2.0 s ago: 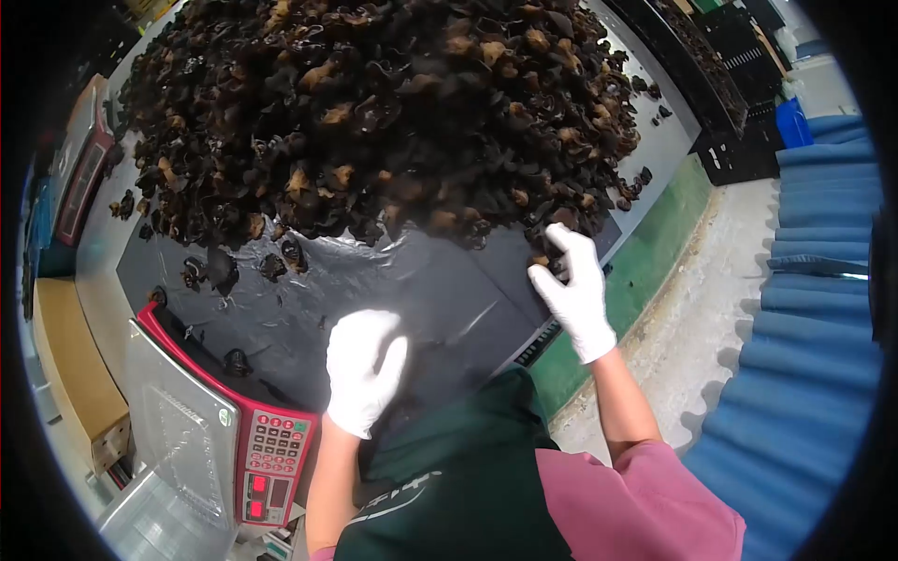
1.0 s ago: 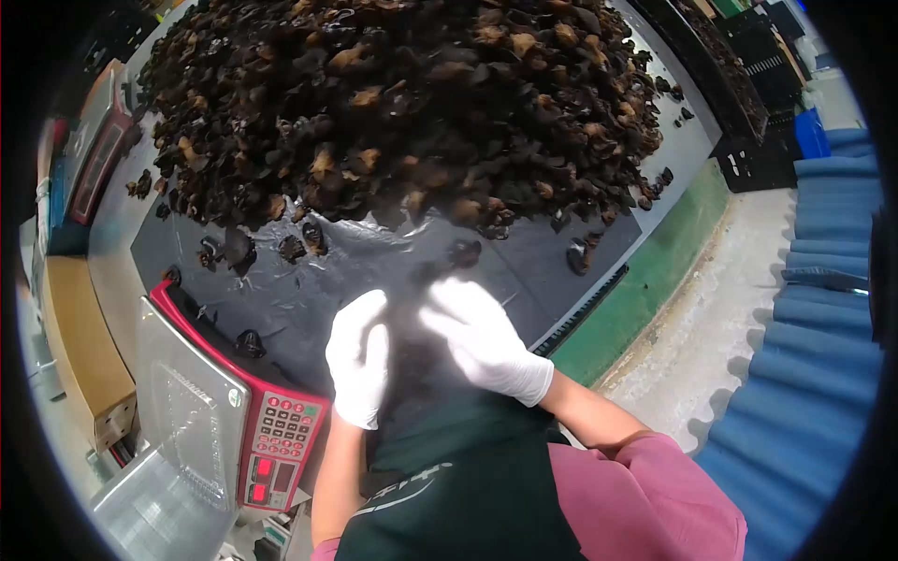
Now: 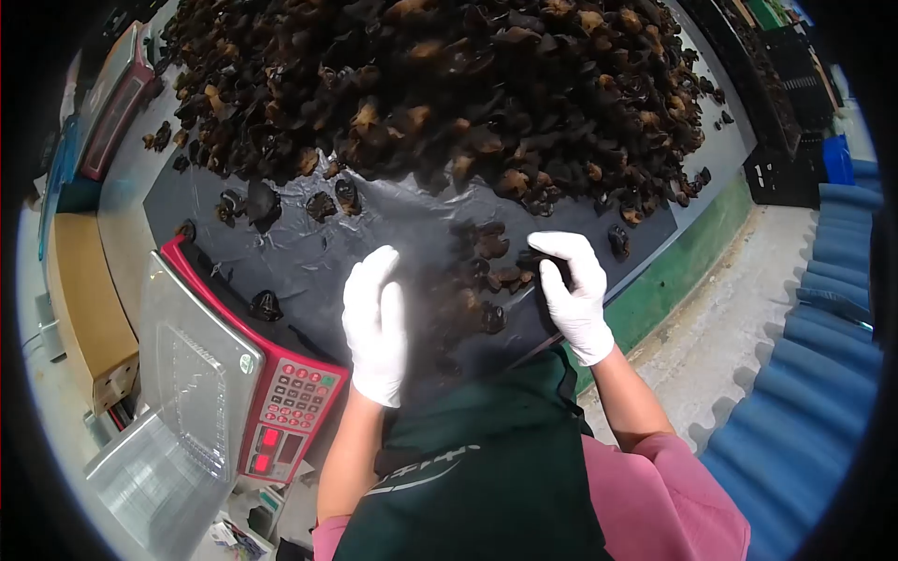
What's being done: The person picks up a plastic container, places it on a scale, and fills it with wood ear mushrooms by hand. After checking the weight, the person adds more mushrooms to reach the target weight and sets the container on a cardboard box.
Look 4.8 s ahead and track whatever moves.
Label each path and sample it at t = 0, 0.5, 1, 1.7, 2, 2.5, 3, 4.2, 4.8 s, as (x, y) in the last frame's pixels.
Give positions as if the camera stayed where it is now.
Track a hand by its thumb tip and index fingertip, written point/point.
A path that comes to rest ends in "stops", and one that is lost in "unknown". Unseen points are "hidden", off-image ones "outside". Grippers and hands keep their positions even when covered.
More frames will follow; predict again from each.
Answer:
bunch of dark wood ear mushrooms: (452, 295) (452, 295) (452, 295) (452, 295) (452, 295) (452, 295) (452, 295) (479, 284) (452, 340)
left hand: (389, 286)/(392, 257) (455, 387)/(375, 319) unknown
right hand: (543, 265)/(535, 239) (512, 271)/(498, 245) (474, 313)/(474, 304) (637, 264)/(647, 239) (609, 286)/(618, 231) (671, 190)/(685, 167) (673, 197)/(683, 169) (533, 284)/(542, 233) (446, 349)/(434, 298)

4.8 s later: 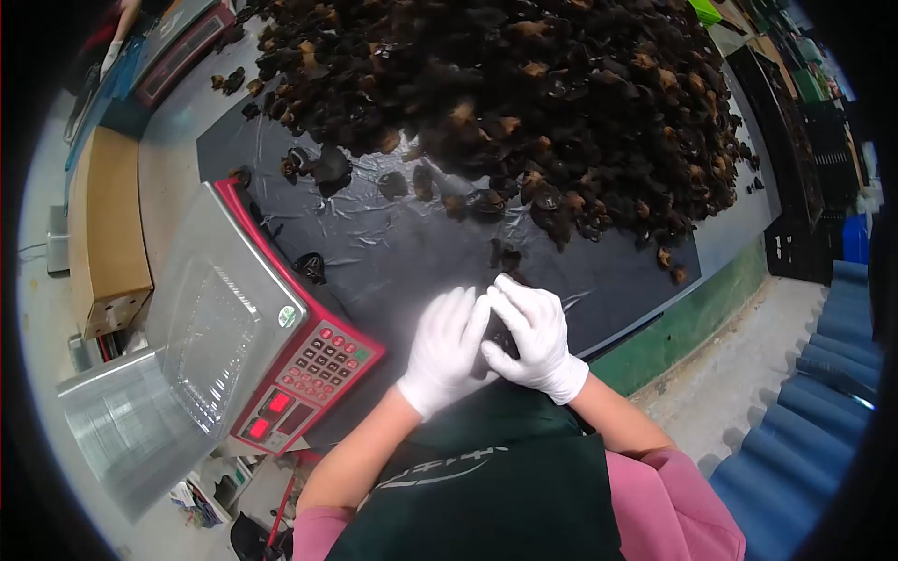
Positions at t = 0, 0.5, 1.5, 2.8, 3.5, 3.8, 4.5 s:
bunch of dark wood ear mushrooms: (494, 337) (501, 307) (201, 360) (226, 335) stops
small handful of wood ear mushrooms: hidden hidden hidden (492, 337) (260, 355) (160, 348) hidden
left hand: (493, 355)/(488, 295) (490, 336)/(477, 279) (198, 402)/(152, 359) (210, 414)/(192, 393) (203, 433)/(188, 412) (208, 445)/(191, 427) (239, 402)/(138, 344)
right hand: (487, 345)/(492, 291) (480, 315)/(492, 274) (175, 368)/(153, 341) (492, 361)/(483, 301) (278, 352)/(227, 349) (170, 345)/(141, 340) (192, 327)/(156, 299)

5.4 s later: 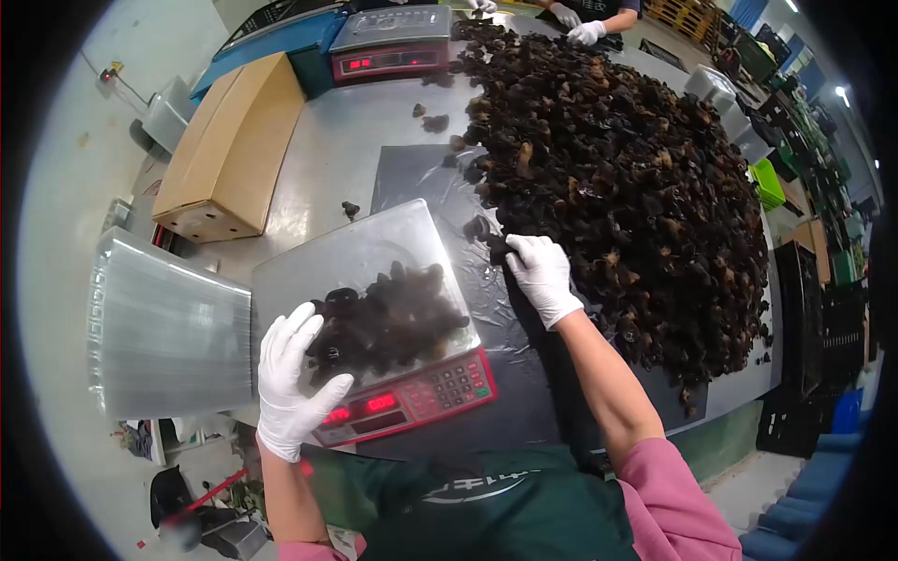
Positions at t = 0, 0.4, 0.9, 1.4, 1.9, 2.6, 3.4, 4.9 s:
clear plastic container: (376, 320) (376, 320) (376, 320) (376, 320) (376, 320) (376, 320) (375, 316) (226, 106)
bunch of dark wood ear mushrooms: (384, 323) (384, 323) (384, 323) (384, 323) (384, 323) (384, 323) (377, 322) (226, 102)
dark wood ear mushroom piece: (501, 250) (502, 240) (303, 343) (280, 326) (286, 321) (293, 329) hidden hidden
left hand: (348, 379)/(316, 319) (305, 387)/(275, 344) (284, 401)/(253, 369) (270, 388)/(251, 366) (288, 335)/(275, 320) (288, 342)/(289, 335) (300, 370)/(299, 375) (104, 379)/(107, 393)
right hand: (510, 256)/(510, 238) (511, 241)/(505, 241) (320, 343)/(301, 330) (490, 262)/(477, 247) (478, 287)/(469, 276) (513, 273)/(501, 266) (454, 300)/(465, 306) (650, 234)/(636, 218)

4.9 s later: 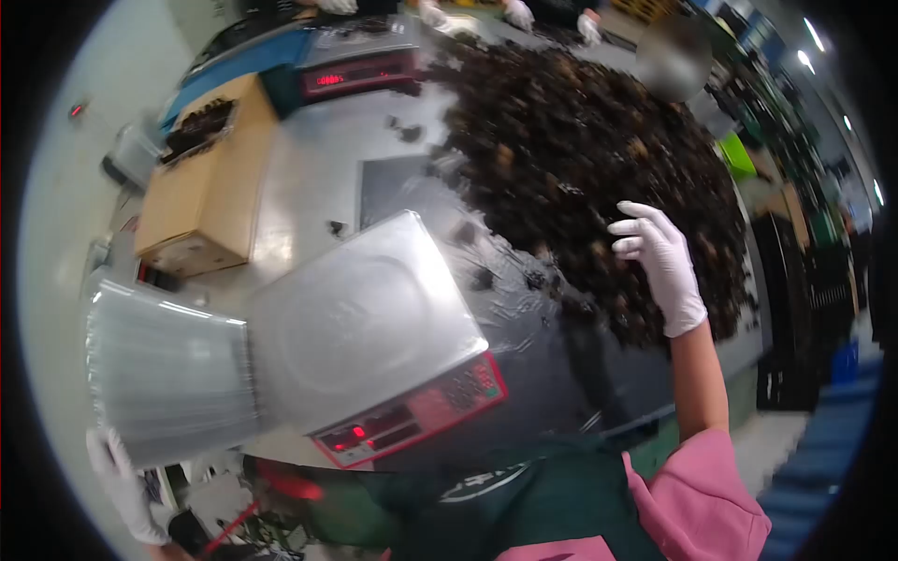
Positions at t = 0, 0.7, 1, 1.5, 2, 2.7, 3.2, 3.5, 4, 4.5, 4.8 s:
clear plastic container: hidden (335, 327) (401, 334) stops
left hand: (111, 431)/(116, 445) (338, 421)/(334, 408) (487, 428)/(489, 391) (597, 311)/(598, 285) (609, 326)/(606, 327) (548, 385)/(564, 388) (549, 382)/(571, 366) (534, 373)/(542, 348) (552, 403)/(564, 372) (553, 431)/(584, 417) (560, 438)/(568, 426)
right hand: (638, 223)/(623, 209) (637, 374)/(632, 361) (605, 277)/(607, 265) (678, 386)/(678, 381) (682, 384)/(683, 376) (632, 375)/(628, 362) (608, 420)/(615, 422) (664, 400)/(669, 381) (584, 406)/(586, 393) (563, 347)/(559, 323) (581, 405)/(565, 389)

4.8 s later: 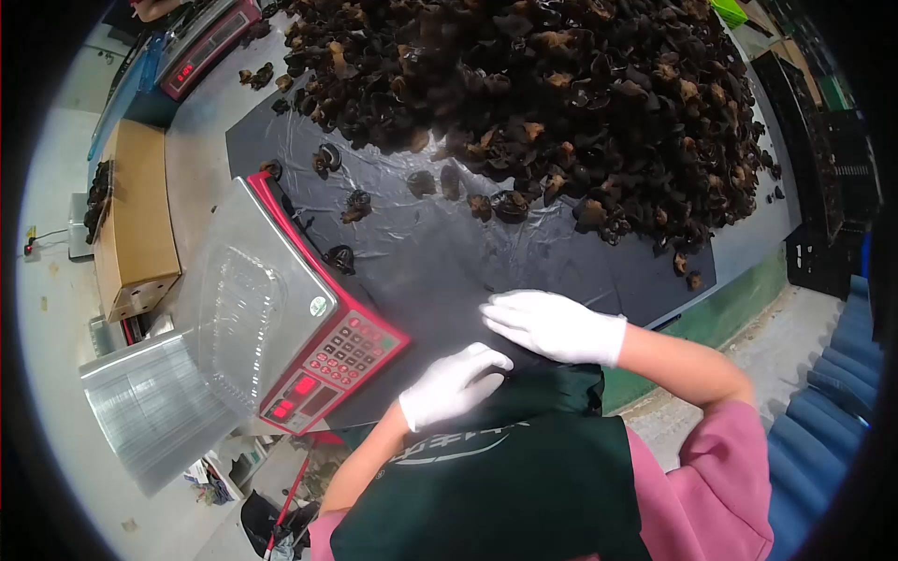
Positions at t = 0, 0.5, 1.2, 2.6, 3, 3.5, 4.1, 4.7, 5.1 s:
left hand: (492, 384)/(505, 366) (497, 376)/(505, 358) (517, 336)/(527, 305) (451, 274)/(460, 249) (445, 273)/(453, 246) (439, 267)/(452, 245) stops
right hand: (519, 337)/(490, 320) (510, 315)/(483, 287) (498, 217)/(475, 198) (648, 285)/(654, 256) (582, 291)/(576, 264) (553, 238)/(536, 216) (598, 232)/(594, 192) (689, 291)/(693, 266) (633, 295)/(638, 274)

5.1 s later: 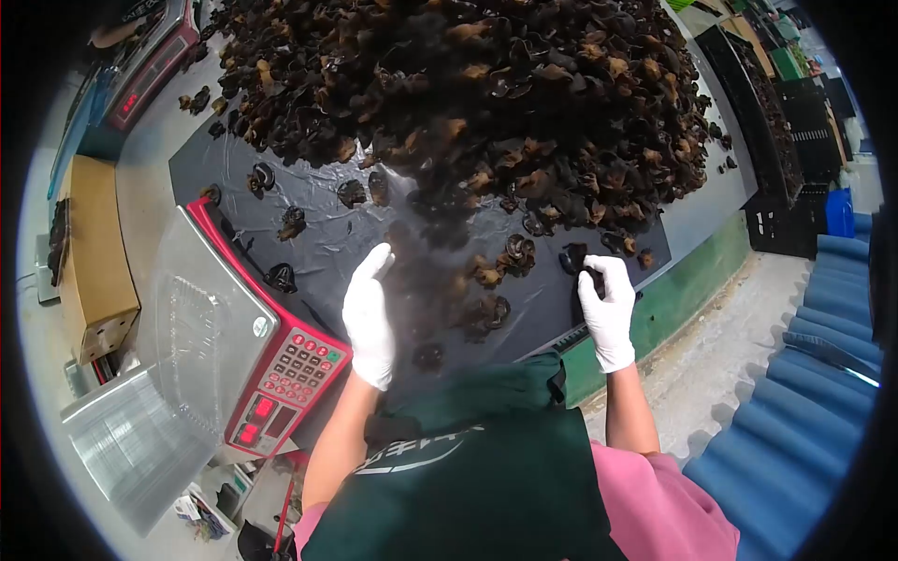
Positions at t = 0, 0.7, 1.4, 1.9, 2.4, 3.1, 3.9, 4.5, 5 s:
bunch of dark wood ear mushrooms: (449, 302) (449, 302) (449, 302) (449, 302) (423, 325) (448, 315) stops
right hand: (581, 281)/(583, 259) (469, 248)/(457, 229) (613, 308)/(613, 299) (449, 222)/(416, 177) (449, 325)/(400, 301) (453, 260)/(450, 259) (526, 252)/(500, 234) (503, 238)/(504, 221) (523, 251)/(517, 255)

